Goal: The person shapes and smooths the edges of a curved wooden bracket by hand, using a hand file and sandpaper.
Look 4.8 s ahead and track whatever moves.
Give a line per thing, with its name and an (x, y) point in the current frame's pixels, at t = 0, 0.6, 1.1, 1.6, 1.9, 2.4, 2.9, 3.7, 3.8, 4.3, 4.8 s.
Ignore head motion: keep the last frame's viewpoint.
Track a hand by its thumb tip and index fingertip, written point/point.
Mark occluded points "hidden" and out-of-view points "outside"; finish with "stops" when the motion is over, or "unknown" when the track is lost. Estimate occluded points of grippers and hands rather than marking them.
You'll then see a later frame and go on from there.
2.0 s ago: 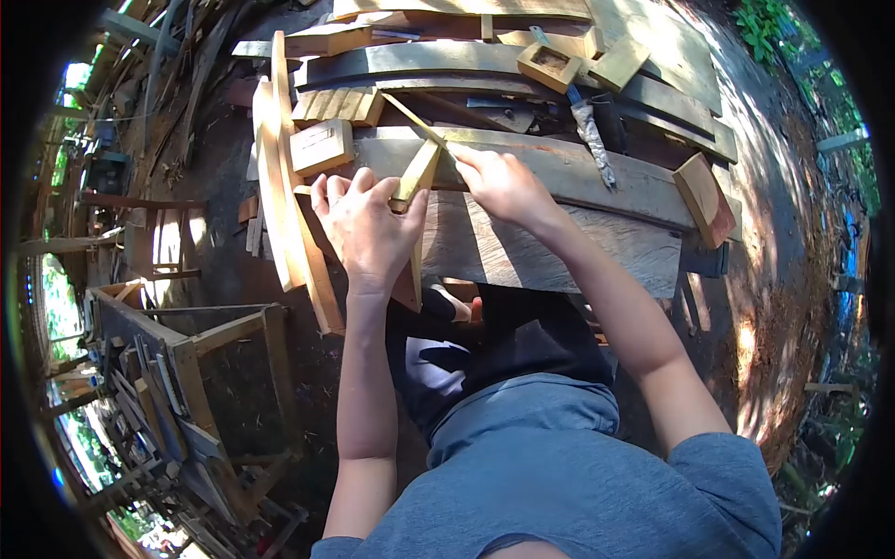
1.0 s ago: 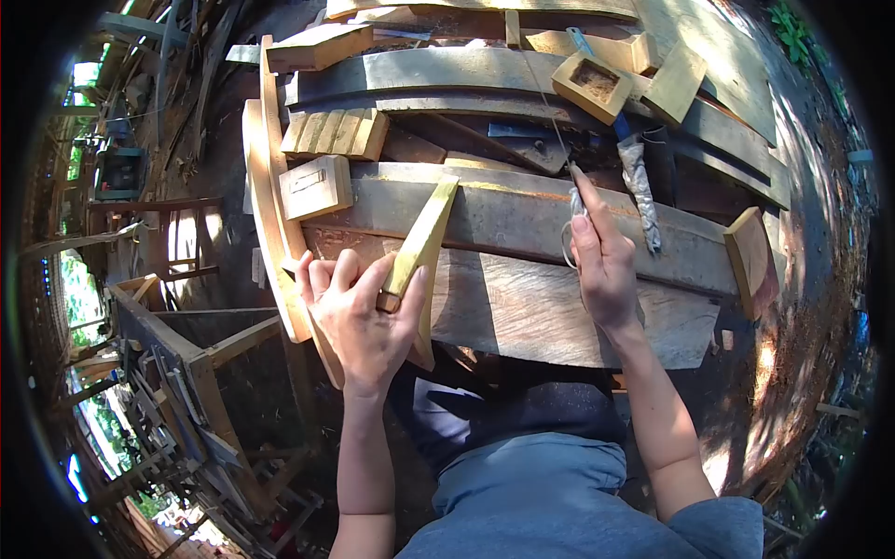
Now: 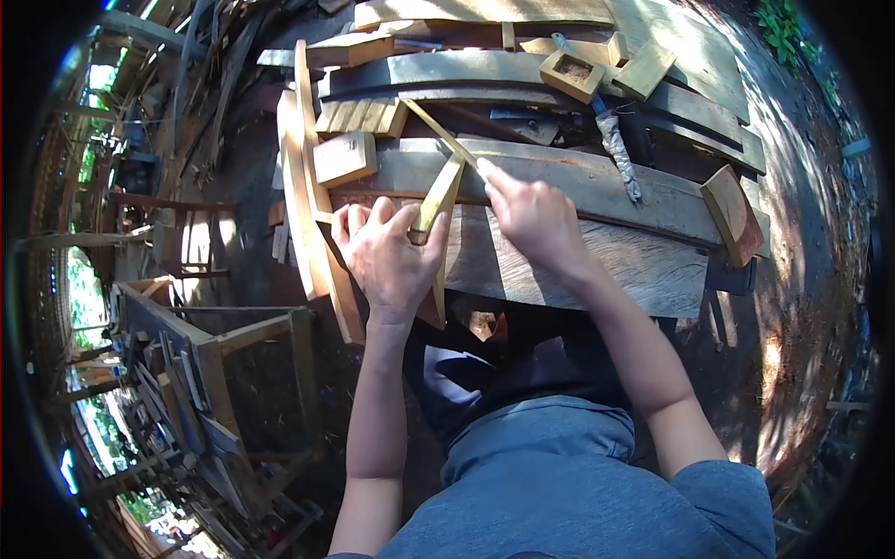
flat hand file with wrapped handle: (456, 148) (451, 145) (444, 164) (471, 146) (474, 144) (472, 151) (473, 148) (480, 146) (478, 156) (479, 150) (480, 148)
curved wooden bracket: (432, 217) (435, 216) (429, 216) (459, 213) (465, 212) stops
left hand: (443, 216)/(421, 216) (446, 219)/(424, 216) (438, 217)/(415, 218) (469, 215)/(446, 205) (474, 220)/(457, 202) (472, 212)/(455, 191) (472, 214)/(457, 191) stops
right hand: (490, 193)/(484, 168) (481, 179)/(475, 160) (479, 200)/(472, 178) (505, 189)/(499, 168) (501, 179)/(493, 156) (504, 186)/(493, 162) (505, 185)/(496, 164) (507, 183)/(500, 162) (513, 207)/(507, 189) (510, 193)/(505, 173) (508, 182)/(502, 164)

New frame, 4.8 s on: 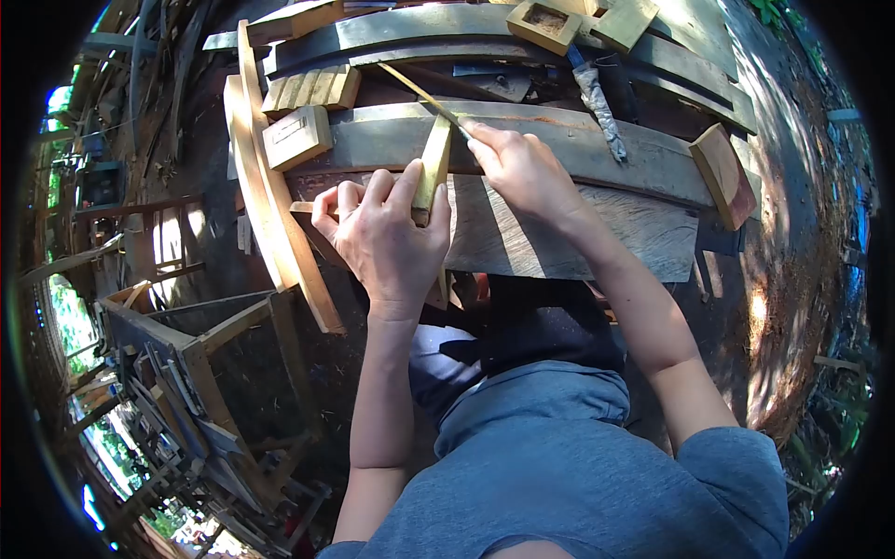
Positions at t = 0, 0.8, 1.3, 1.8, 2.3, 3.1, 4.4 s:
flat hand file with wrapped handle: (442, 110) (435, 120) (435, 128) (441, 109) (438, 116) (440, 123) (427, 118)
left hand: (440, 192)/(420, 171) (440, 189)/(419, 166) (438, 189)/(415, 166) (440, 189)/(420, 168) (436, 190)/(415, 173) (438, 186)/(412, 183) (438, 188)/(414, 188)
right hand: (476, 146)/(469, 126) (475, 164)/(464, 137) (476, 173)/(465, 141) (471, 143)/(463, 123) (481, 158)/(470, 137) (478, 159)/(470, 140) (468, 158)/(459, 137)

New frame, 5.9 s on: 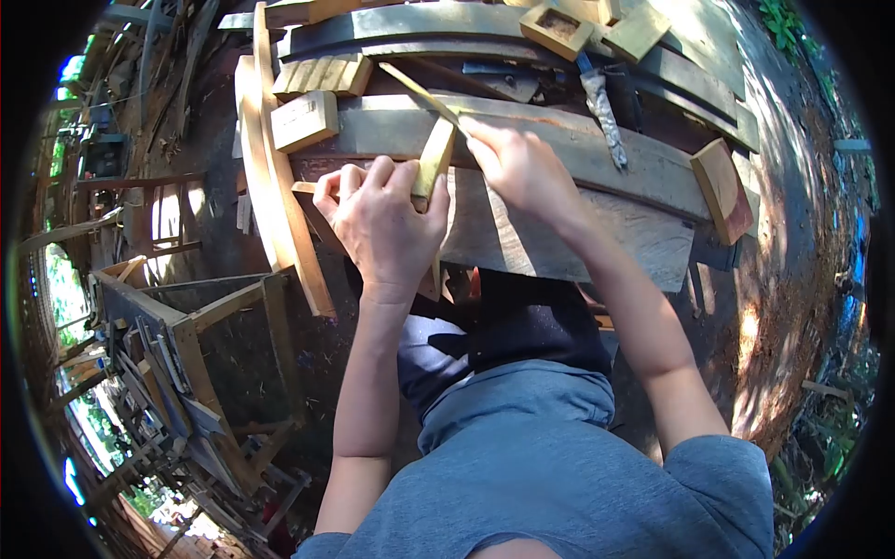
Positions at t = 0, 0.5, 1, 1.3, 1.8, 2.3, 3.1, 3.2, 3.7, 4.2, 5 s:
flat hand file with wrapped handle: (441, 108) (441, 103) (438, 110) (440, 109) (429, 126) (431, 103) (437, 106) (439, 103) (438, 110) (441, 120) (435, 109)
right hand: (475, 142)/(473, 127) (471, 131)/(467, 119) (476, 141)/(463, 124) (473, 144)/(468, 128) (468, 157)/(455, 137) (476, 140)/(467, 119) (471, 135)/(461, 118) (477, 141)/(466, 124) (471, 148)/(461, 128) (474, 166)/(467, 140) (487, 141)/(481, 124)

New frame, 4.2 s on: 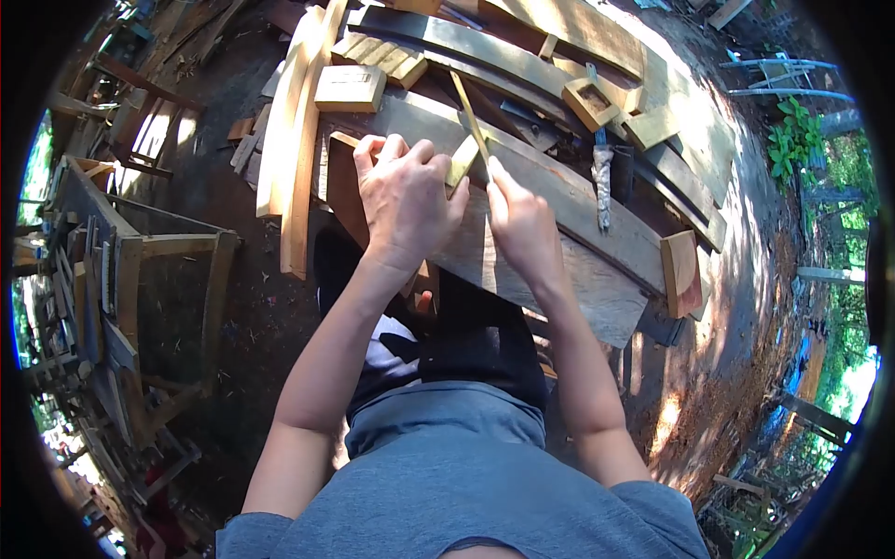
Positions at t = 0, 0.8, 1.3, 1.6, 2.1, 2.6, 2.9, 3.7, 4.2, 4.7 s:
right hand: (492, 184)/(490, 162) (509, 168)/(505, 154) (500, 160)/(494, 145) (500, 163)/(494, 153) (498, 165)/(492, 150) (498, 162)/(492, 146) (499, 176)/(495, 157) (498, 157)/(493, 147) (500, 167)/(493, 151) (499, 178)/(497, 165)

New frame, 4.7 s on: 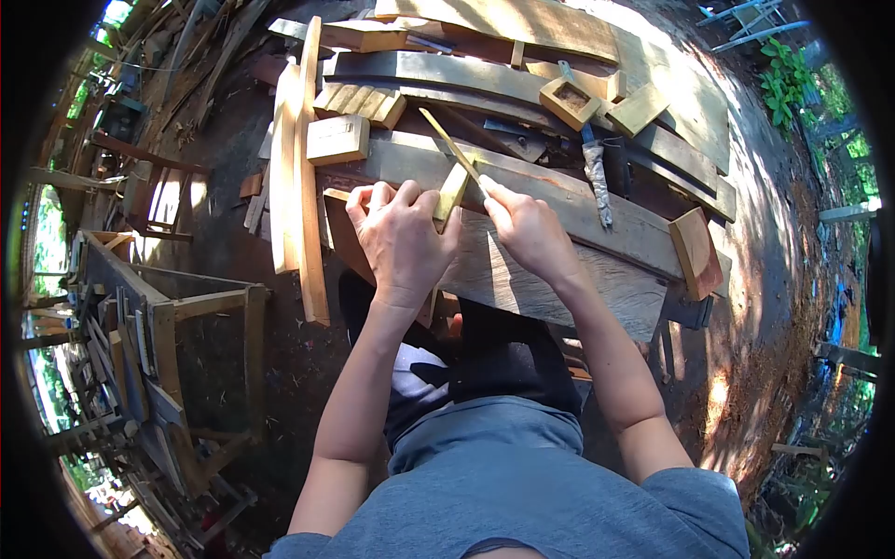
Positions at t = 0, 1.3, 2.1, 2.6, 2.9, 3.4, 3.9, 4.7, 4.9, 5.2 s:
right hand: (491, 201)/(489, 187) (486, 184)/(478, 177) (485, 191)/(478, 178) (486, 192)/(484, 176) (486, 197)/(480, 183) (485, 192)/(481, 172) (487, 179)/(482, 167) (490, 192)/(481, 175) (484, 195)/(477, 177) (488, 204)/(483, 185)

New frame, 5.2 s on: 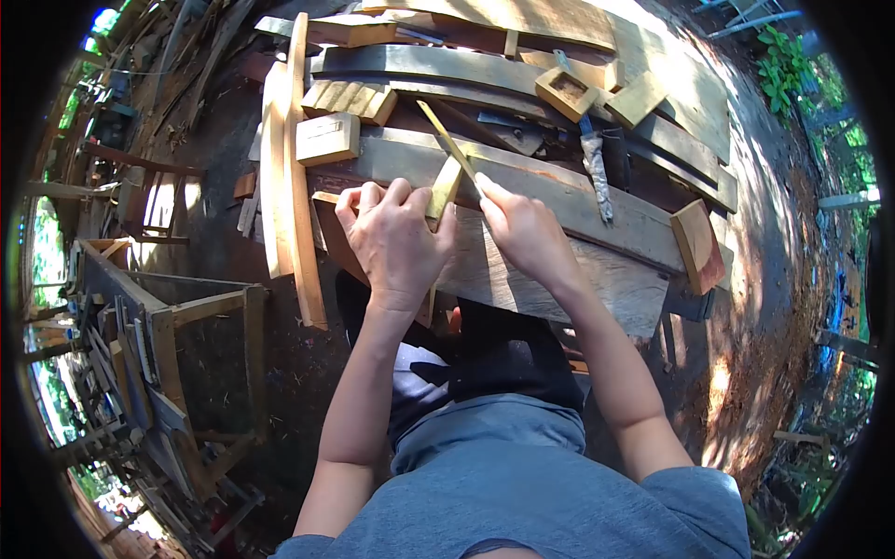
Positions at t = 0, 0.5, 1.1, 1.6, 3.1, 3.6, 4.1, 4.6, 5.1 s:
flat hand file with wrapped handle: (461, 159) (460, 152) (460, 155) (454, 154) (558, 148) (452, 151) (445, 197) (451, 155) (443, 196)
left hand: (447, 207)/(425, 202) (449, 205)/(428, 196) (450, 205)/(427, 197) (449, 205)/(428, 196) (440, 216)/(416, 208) (430, 216)/(407, 201) (442, 211)/(421, 206) stops
right hand: (484, 201)/(478, 181) (484, 190)/(477, 170) (484, 201)/(478, 175) (479, 202)/(473, 173) (570, 213)/(579, 177) (472, 198)/(471, 168) (486, 254)/(471, 217) (477, 198)/(470, 171) (476, 241)/(466, 207)

